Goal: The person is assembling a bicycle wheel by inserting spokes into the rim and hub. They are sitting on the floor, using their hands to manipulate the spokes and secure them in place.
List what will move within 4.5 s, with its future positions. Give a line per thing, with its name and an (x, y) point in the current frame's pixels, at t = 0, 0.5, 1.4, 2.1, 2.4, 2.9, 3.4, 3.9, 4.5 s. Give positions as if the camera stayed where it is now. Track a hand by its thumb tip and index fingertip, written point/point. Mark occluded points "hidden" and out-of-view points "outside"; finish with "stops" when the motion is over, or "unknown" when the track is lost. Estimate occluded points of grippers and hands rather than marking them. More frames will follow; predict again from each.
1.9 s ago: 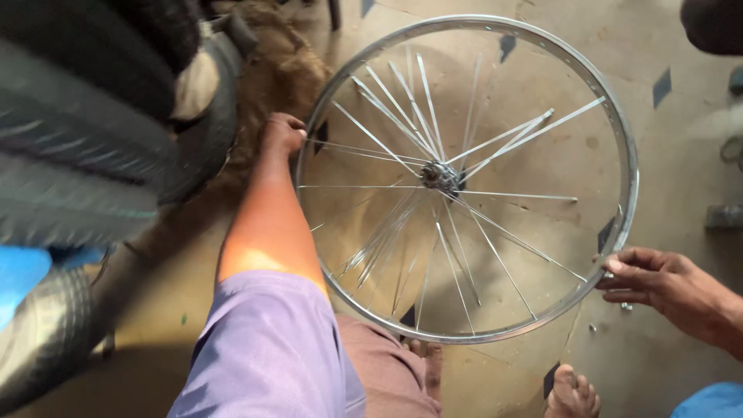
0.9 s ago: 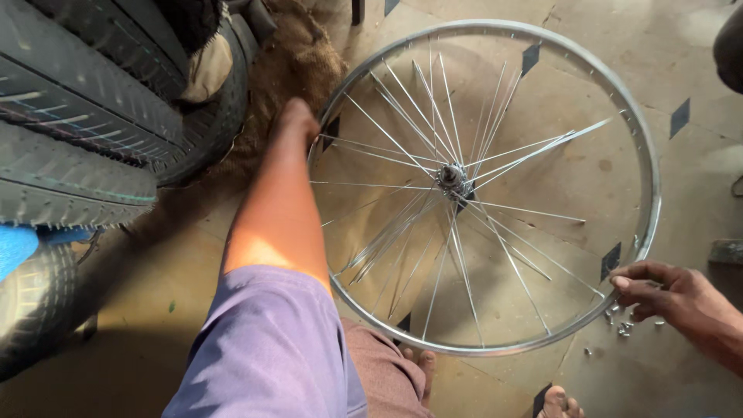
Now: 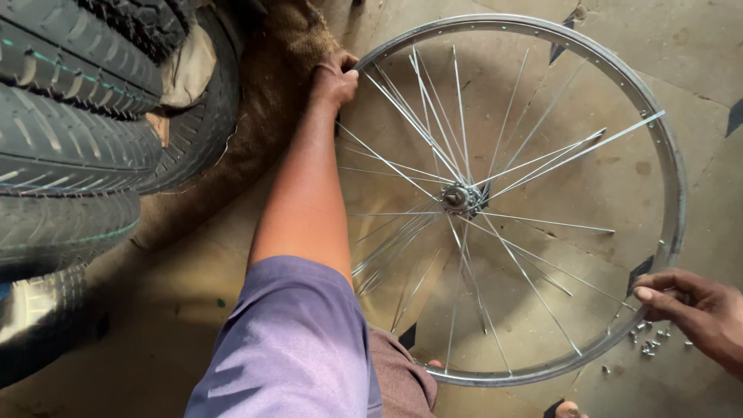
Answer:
silver spoked bicycle wheel: (478, 200) (472, 182) (504, 204) (471, 205) (467, 206) (464, 197) (463, 193) (468, 202) (466, 200)
left hand: (354, 74)/(356, 66) (418, 27)/(423, 21) (601, 321)/(586, 317) (569, 319)/(544, 320) (503, 187)/(507, 203) (517, 200)/(505, 192) (538, 188)/(519, 207) (445, 139)/(435, 139) (442, 136)/(427, 143)
right hand: (641, 292)/(637, 286) (616, 302)/(616, 302) (665, 263)/(652, 263) (614, 296)/(603, 292) (606, 322)/(594, 321) (628, 324)/(614, 322) (624, 306)/(614, 305) (626, 333)/(612, 334) (620, 327)/(605, 328)

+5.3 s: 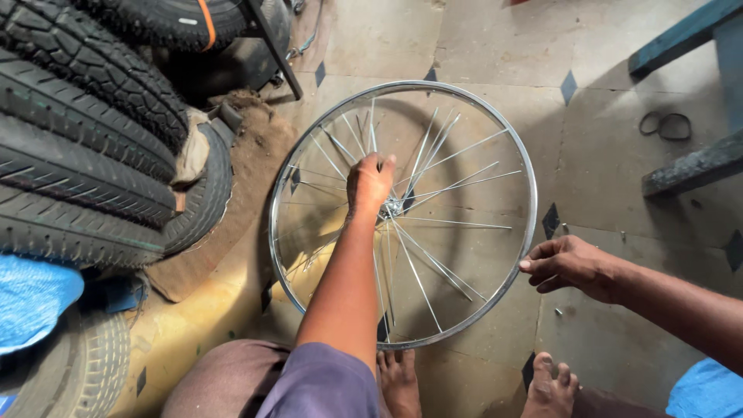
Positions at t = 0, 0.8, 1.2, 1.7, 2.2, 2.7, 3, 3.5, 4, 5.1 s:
silver spoked bicycle wheel: (397, 209) (387, 198) (384, 196) (387, 199) (395, 208) (395, 212) (400, 214) (399, 215) (394, 202) (394, 196)
left hand: (392, 157)/(383, 166) (412, 169)/(426, 178) (430, 188)/(422, 179) (425, 193)/(415, 172) (500, 238)/(506, 231) (527, 235)/(527, 239) (537, 235)/(534, 235) (539, 237)/(535, 237) (527, 225)/(522, 223) (511, 233)/(509, 238)
right hand: (523, 264)/(524, 272) (520, 260)/(522, 266) (517, 252)/(520, 257) (521, 248)/(526, 256) (544, 253)/(541, 256) (554, 252)/(550, 249) (548, 248)/(546, 244) (545, 247)/(547, 227) (540, 222)/(542, 221) (566, 269)/(552, 257)

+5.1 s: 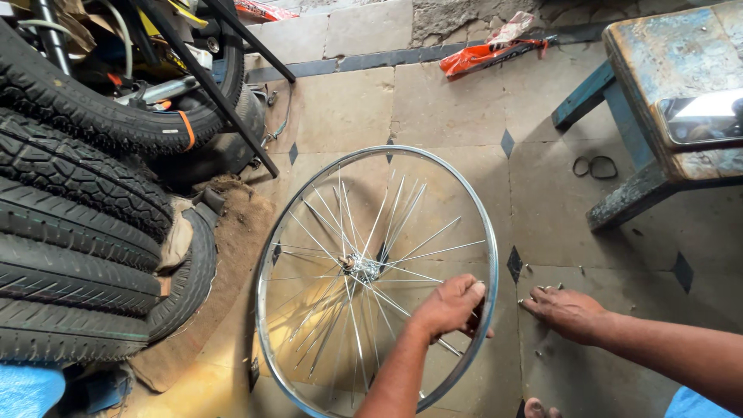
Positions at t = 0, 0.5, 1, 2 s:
silver spoked bicycle wheel: (368, 273) (370, 278) (376, 289) (381, 281)
small metal spoke nipple: (521, 302) (542, 294) (526, 271) (524, 302)
left hand: (481, 292)/(481, 297) (485, 300)/(483, 302) (499, 318)/(495, 326) (509, 288)/(508, 292)
right hand: (546, 317)/(530, 306) (568, 315)/(558, 311) (534, 275)/(533, 269) (520, 294)/(523, 292)

